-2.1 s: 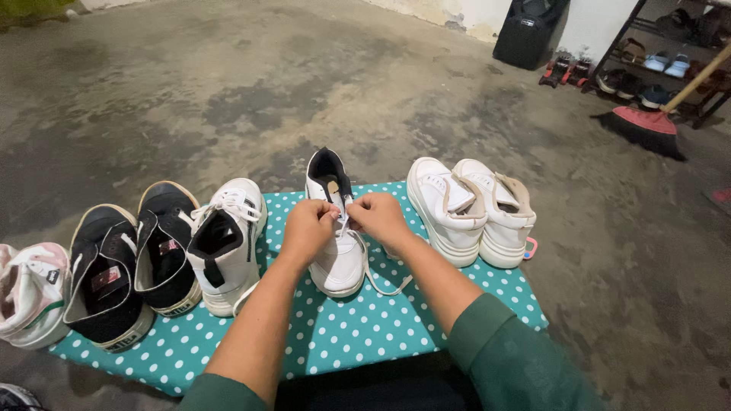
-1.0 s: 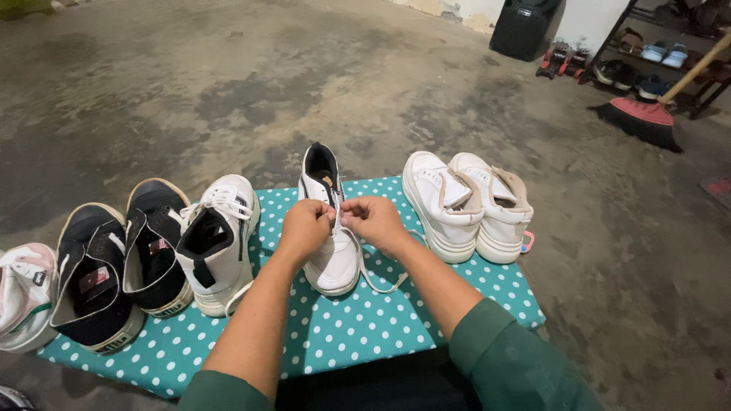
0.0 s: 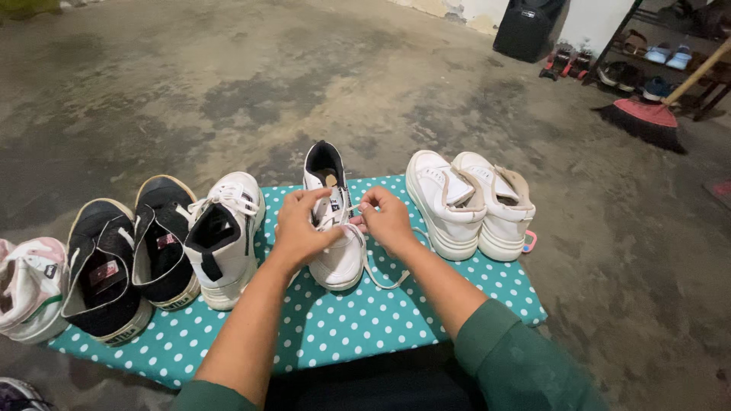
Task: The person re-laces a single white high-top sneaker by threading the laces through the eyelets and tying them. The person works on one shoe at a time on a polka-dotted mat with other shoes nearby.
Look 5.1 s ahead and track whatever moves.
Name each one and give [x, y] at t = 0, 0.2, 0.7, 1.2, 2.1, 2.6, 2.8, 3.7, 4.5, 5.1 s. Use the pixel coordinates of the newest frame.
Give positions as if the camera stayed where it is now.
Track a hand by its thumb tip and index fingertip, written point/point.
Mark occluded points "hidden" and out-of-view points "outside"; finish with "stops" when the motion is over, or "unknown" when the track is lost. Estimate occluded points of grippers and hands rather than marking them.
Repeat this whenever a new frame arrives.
left hand: [342, 230]/[327, 192] [350, 252]/[327, 183] [353, 256]/[326, 186] [353, 257]/[326, 188] [352, 255]/[306, 191] [355, 257]/[304, 193] [354, 257]/[303, 194] [356, 255]/[300, 197] [356, 256]/[302, 201] [357, 256]/[306, 204]
right hand: [362, 204]/[359, 203] [363, 204]/[361, 205] [392, 190]/[395, 191] [369, 206]/[370, 204] [368, 209]/[371, 208] [381, 219]/[374, 202] [346, 218]/[349, 213] [390, 224]/[387, 216] [383, 212]/[384, 209] [352, 221]/[351, 213]

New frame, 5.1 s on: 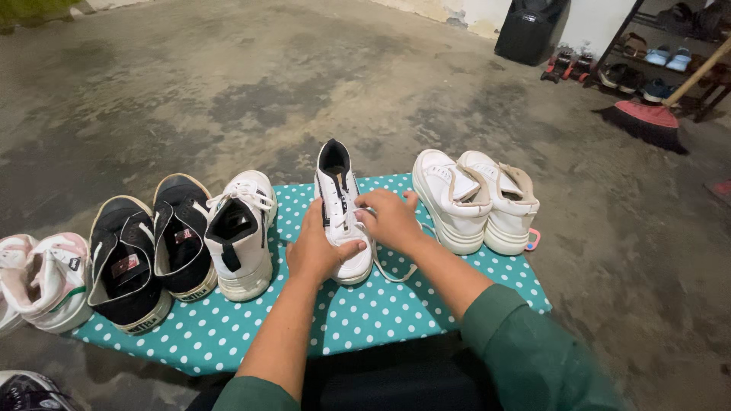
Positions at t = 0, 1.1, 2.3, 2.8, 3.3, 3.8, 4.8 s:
white shoelace: [353, 215] [354, 214] [349, 207] [352, 207] [351, 206] [366, 223] [344, 218]
left hand: [366, 250]/[316, 200] [363, 250]/[316, 203] [321, 194]/[324, 197] [344, 210]/[342, 185] [325, 211]/[329, 213] [326, 219]/[339, 197] [321, 213]/[328, 204]
right hand: [360, 217]/[360, 209] [354, 221]/[370, 231] [355, 191]/[365, 207] [352, 197]/[364, 211] [385, 175]/[392, 179] [380, 188]/[377, 185] [349, 208]/[341, 202]

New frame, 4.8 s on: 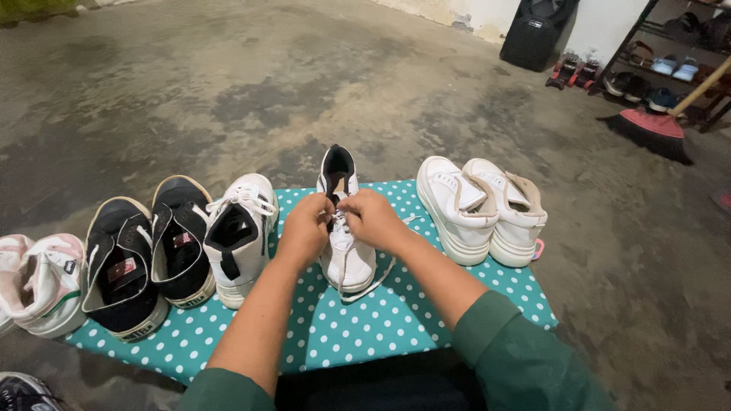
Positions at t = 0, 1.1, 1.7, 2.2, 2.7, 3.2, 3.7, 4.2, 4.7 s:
left hand: [321, 219]/[328, 210] [326, 218]/[329, 209] [327, 219]/[329, 211] [326, 226]/[325, 200] [331, 220]/[326, 219] [329, 223]/[322, 207] [296, 211]/[292, 206] [323, 221]/[323, 213] [305, 212]/[302, 215]
right hand: [350, 214]/[341, 208] [340, 212]/[342, 211] [342, 217]/[343, 217] [343, 218]/[341, 221] [344, 225]/[336, 218] [346, 235]/[345, 215] [347, 236]/[343, 214] [364, 221]/[346, 215] [366, 226]/[342, 214]

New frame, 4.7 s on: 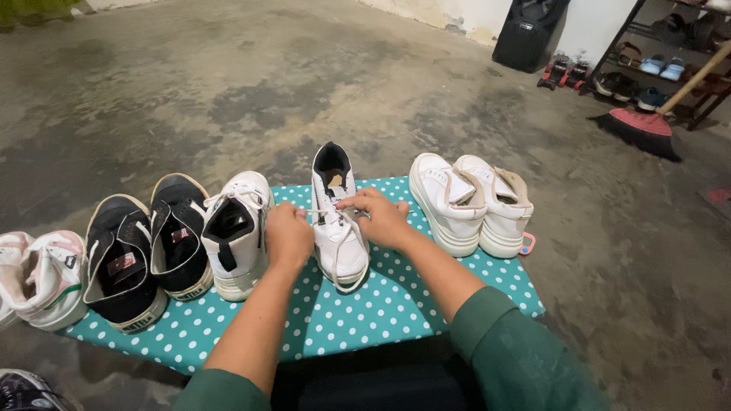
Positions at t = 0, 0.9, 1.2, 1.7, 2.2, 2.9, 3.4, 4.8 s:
left hand: [302, 209]/[299, 213] [330, 218]/[321, 214] [300, 216]/[298, 218] [328, 214]/[321, 212] [299, 229]/[295, 231] [300, 227]/[292, 228] [328, 210]/[320, 216] [320, 204]/[320, 218]
right hand: [363, 223]/[339, 211] [366, 222]/[341, 212] [365, 223]/[342, 213] [356, 221]/[342, 212] [362, 220]/[343, 213] [357, 217]/[341, 211] [373, 209]/[358, 196] [342, 222]/[351, 217]

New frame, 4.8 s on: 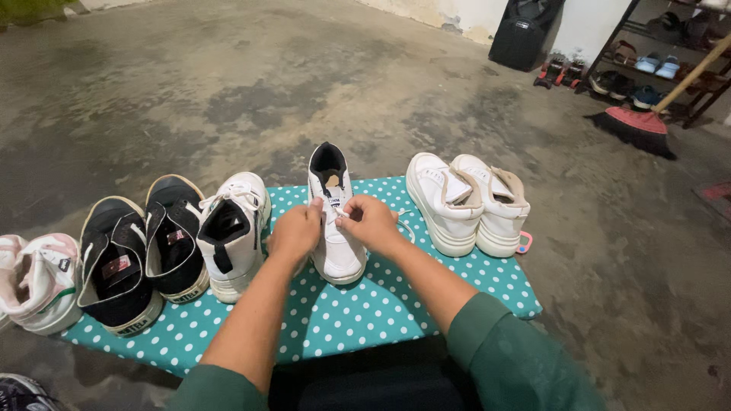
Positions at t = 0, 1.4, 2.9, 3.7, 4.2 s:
left hand: [315, 205]/[316, 219] [318, 212]/[316, 213] [320, 215]/[317, 216] [325, 217]/[318, 212] [329, 206]/[329, 221]
right hand: [338, 223]/[347, 217] [348, 215]/[343, 202] [338, 218]/[342, 211] stops

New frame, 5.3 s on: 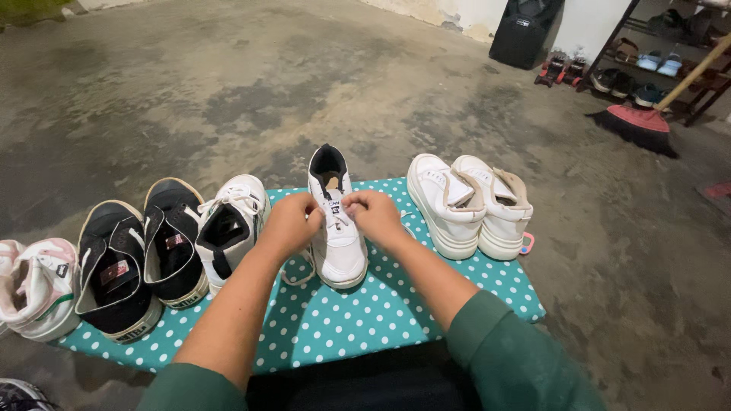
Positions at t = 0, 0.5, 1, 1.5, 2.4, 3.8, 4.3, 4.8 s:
left hand: [320, 213]/[313, 214] [325, 216]/[318, 223] [316, 209]/[315, 206] [327, 210]/[324, 227] [325, 215]/[323, 216] [323, 211]/[319, 215] [317, 209]/[314, 211] [315, 206]/[311, 211]
right hand: [348, 206]/[343, 202] [338, 227]/[344, 214] [341, 218]/[341, 213] [343, 219]/[347, 219] [340, 223]/[342, 219] [340, 219]/[347, 202] [360, 210]/[355, 197] [360, 211]/[359, 209]

